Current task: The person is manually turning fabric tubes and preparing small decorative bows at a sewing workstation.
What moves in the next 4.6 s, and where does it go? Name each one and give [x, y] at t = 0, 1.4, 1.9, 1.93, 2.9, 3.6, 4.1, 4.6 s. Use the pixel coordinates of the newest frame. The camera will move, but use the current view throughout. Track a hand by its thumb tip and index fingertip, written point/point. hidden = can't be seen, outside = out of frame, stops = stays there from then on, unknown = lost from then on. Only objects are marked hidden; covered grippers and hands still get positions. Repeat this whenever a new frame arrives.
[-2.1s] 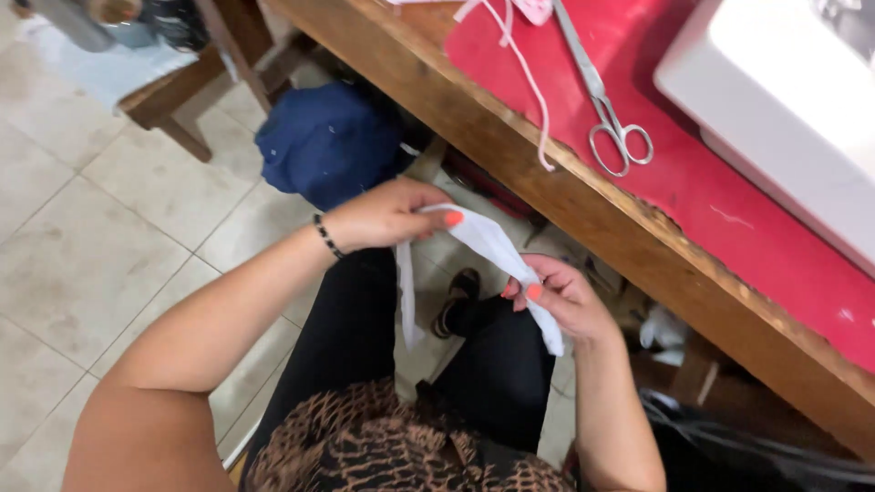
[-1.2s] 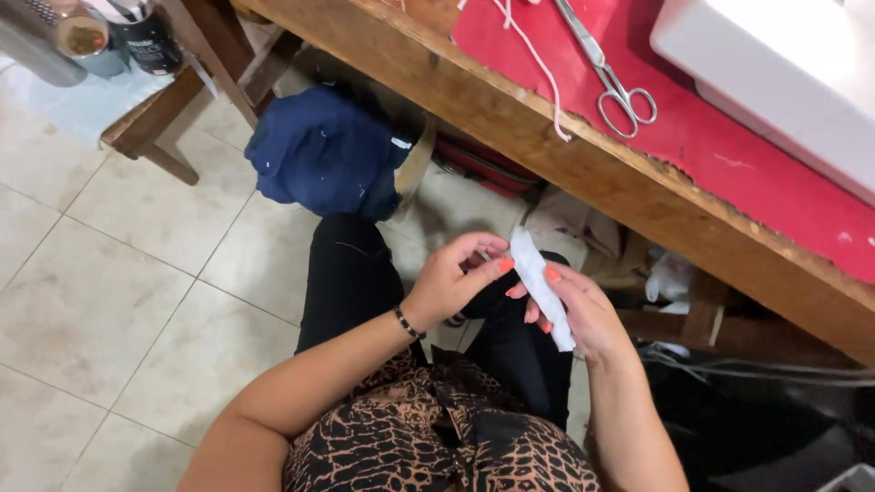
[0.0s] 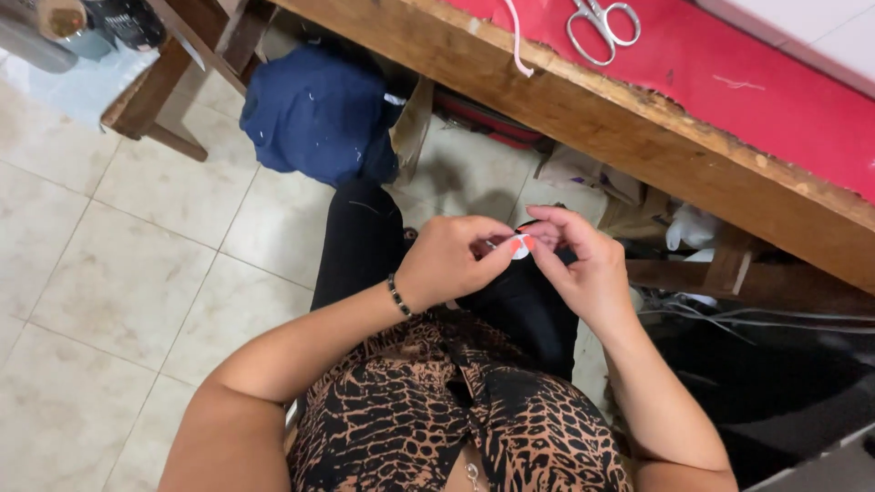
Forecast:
white fabric tube: [520, 247] [523, 234] [515, 249] [515, 249] [521, 296] [527, 288] [529, 291] [510, 264]
left hand: [515, 244]/[512, 231] [518, 235]/[503, 241] [513, 236]/[512, 246] [515, 237]/[513, 246] [491, 277]/[492, 273] [493, 263]/[495, 259] [504, 272]/[503, 259] [546, 312]/[546, 311]
right hand: [528, 242]/[532, 211] [529, 241]/[533, 227] [531, 251]/[524, 242] [532, 250]/[524, 242] [552, 323]/[556, 317] [569, 329]/[573, 326] [567, 325]/[572, 323] [556, 321]/[558, 323]

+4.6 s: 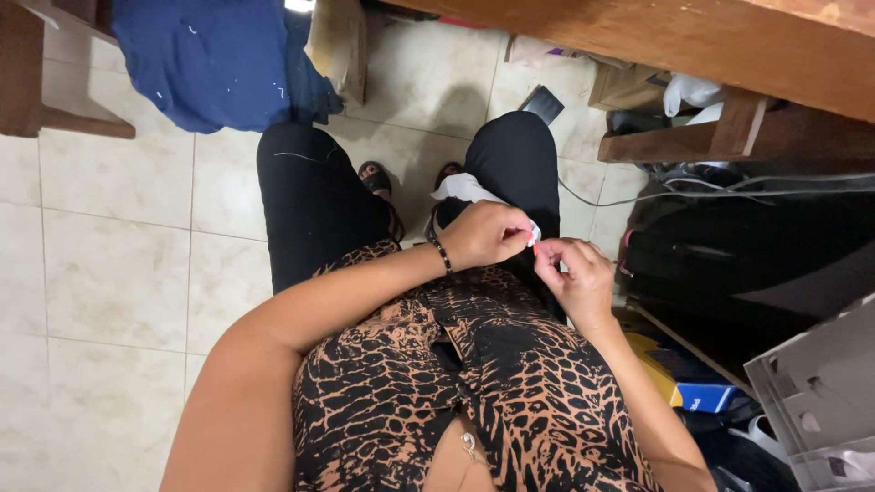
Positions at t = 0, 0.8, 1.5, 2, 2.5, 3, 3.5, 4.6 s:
white fabric tube: [479, 193] [482, 197] [477, 204] [497, 222] [495, 215] [498, 204] [517, 195] [487, 215]
left hand: [529, 239]/[530, 236] [536, 243]/[523, 240] [529, 237]/[518, 243] [487, 197]/[491, 200] [461, 194]/[461, 188] [458, 173]/[462, 169] [466, 172]/[472, 170] [480, 211]/[490, 199]
right hand: [541, 248]/[543, 251] [545, 243]/[543, 242] [549, 238]/[552, 235] [534, 242]/[533, 236] [543, 251]/[544, 247] [582, 269]/[586, 268] [569, 222]/[573, 212] [501, 207]/[502, 201]

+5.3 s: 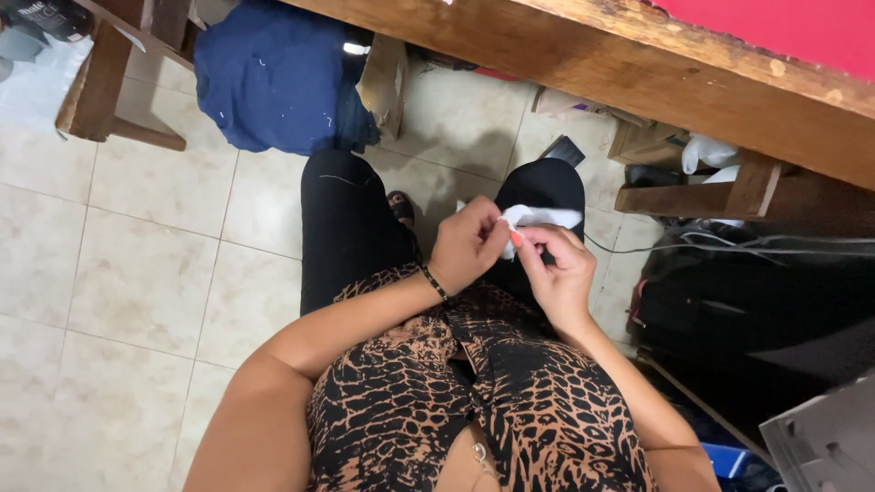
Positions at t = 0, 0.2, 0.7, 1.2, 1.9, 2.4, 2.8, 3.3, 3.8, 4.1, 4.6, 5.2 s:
white fabric tube: [526, 219] [514, 231] [510, 221] [429, 180] [434, 215] [492, 225] [488, 222] [495, 229] [485, 235] [495, 236] [496, 246] [493, 237]
metal scissors: hidden hidden outside outside outside [570, 228] [540, 231] [557, 226] [532, 232] [529, 224] [541, 233] [537, 228]
left hand: [505, 221]/[501, 224] [506, 227]/[511, 213] [503, 233]/[492, 229] [450, 177]/[463, 177] [436, 222]/[464, 198] [487, 226]/[496, 202] [486, 233]/[475, 229] [485, 233]/[466, 239] [490, 240]/[468, 241] [487, 233]/[473, 238] [487, 236]/[478, 239] [491, 245]/[476, 251]
right hand: [517, 236]/[517, 234] [513, 237]/[512, 234] [507, 238]/[506, 236] [476, 200]/[458, 165] outside [514, 232]/[512, 222] [501, 232]/[502, 228] [522, 229]/[515, 234] [500, 240]/[504, 233] [503, 246]/[508, 240] [511, 243]/[518, 239] [518, 240]/[533, 232]

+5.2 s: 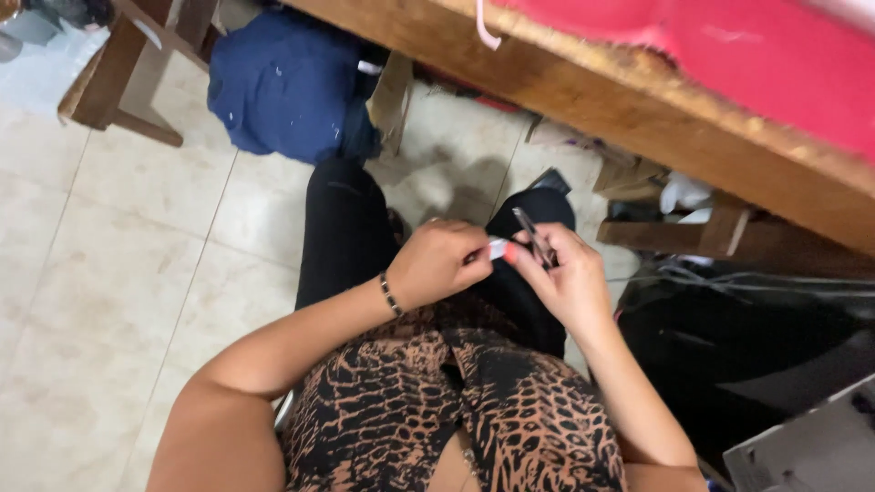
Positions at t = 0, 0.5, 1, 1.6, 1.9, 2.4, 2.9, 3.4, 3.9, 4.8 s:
white fabric tube: [495, 249] [512, 244] [522, 247] [463, 246] [519, 275] [513, 275] [523, 268] [521, 249] [508, 229] [498, 241]
metal scissors: [536, 243] outside [732, 18] [732, 18] hidden hidden hidden hidden hidden hidden
left hand: [492, 257]/[477, 261] [498, 248]/[482, 257] [512, 247]/[491, 257] [568, 278]/[557, 277] [525, 263]/[531, 267] [486, 254]/[484, 251] [484, 237]/[483, 236] [473, 229]/[475, 225] [544, 268]/[525, 267] [529, 265]/[532, 268]
right hand: [518, 252]/[532, 246] [718, 19]/outside [579, 203]/[569, 214] [577, 283]/[573, 278] [555, 291]/[556, 290] [552, 294]/[558, 288] [565, 315]/[569, 312] [581, 266]/[564, 274] [545, 267]/[543, 263] [544, 277]/[542, 278]

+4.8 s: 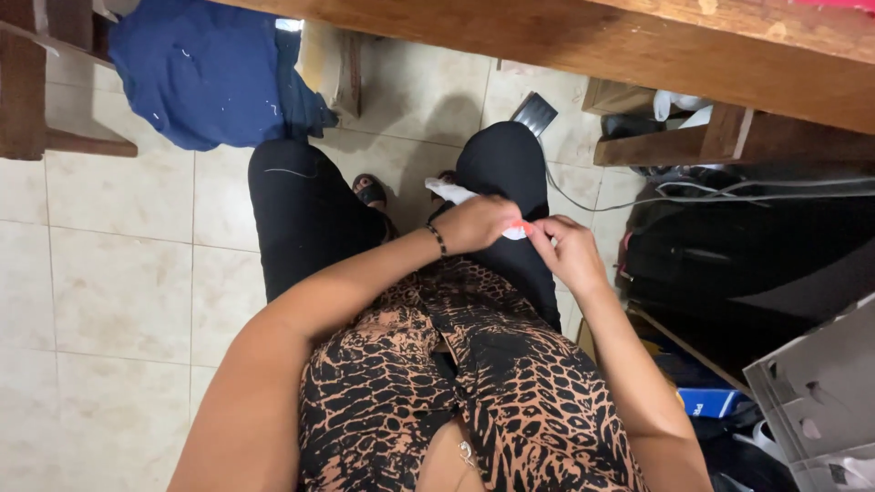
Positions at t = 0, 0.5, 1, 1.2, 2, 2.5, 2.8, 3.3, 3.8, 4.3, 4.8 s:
white fabric tube: [472, 201] [479, 223] [480, 211] [492, 213] [489, 184] [474, 188] [467, 186] [507, 207] [475, 198] [456, 186] [464, 196]
left hand: [511, 221]/[515, 222] [445, 216]/[444, 217] [428, 196]/[432, 180] [433, 186]/[440, 174] [522, 226]/[516, 225] [518, 233]/[503, 236] [517, 229]/[500, 233] [504, 216]/[498, 217] [515, 234]/[499, 235] [508, 234]/[489, 236] [517, 235]/[499, 241]
right hand: [527, 232]/[526, 233] [523, 241]/[523, 233] [537, 239]/[541, 236] [552, 248]/[554, 244] [535, 229]/[534, 229] [522, 237]/[522, 231] [524, 223]/[518, 227] [555, 220]/[555, 227] [531, 224]/[530, 233] [522, 228]/[520, 234] [522, 236]/[527, 232]

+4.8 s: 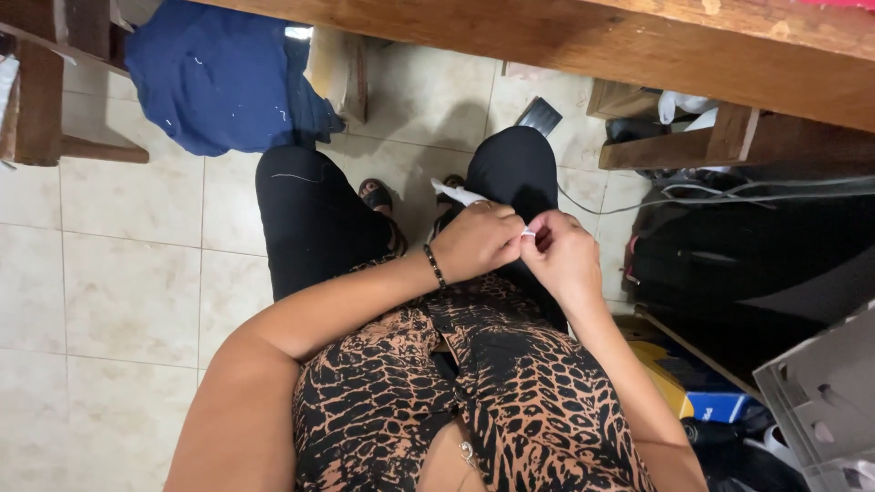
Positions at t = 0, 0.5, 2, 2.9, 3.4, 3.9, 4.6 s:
white fabric tube: [470, 198] [479, 214] [494, 223] [505, 202] [473, 188] [486, 211] [480, 195]
left hand: [523, 237]/[505, 243] [545, 250]/[533, 250] [460, 216]/[456, 212] [441, 189]/[444, 184] [480, 205]/[477, 186] [487, 220]/[515, 194] [505, 230]/[500, 220]
right hand: [528, 238]/[533, 234] [558, 257]/[565, 245] [551, 247]/[554, 241] [559, 217]/[570, 205] [524, 214]/[527, 213] [511, 243]/[512, 227] [514, 224]/[509, 225]

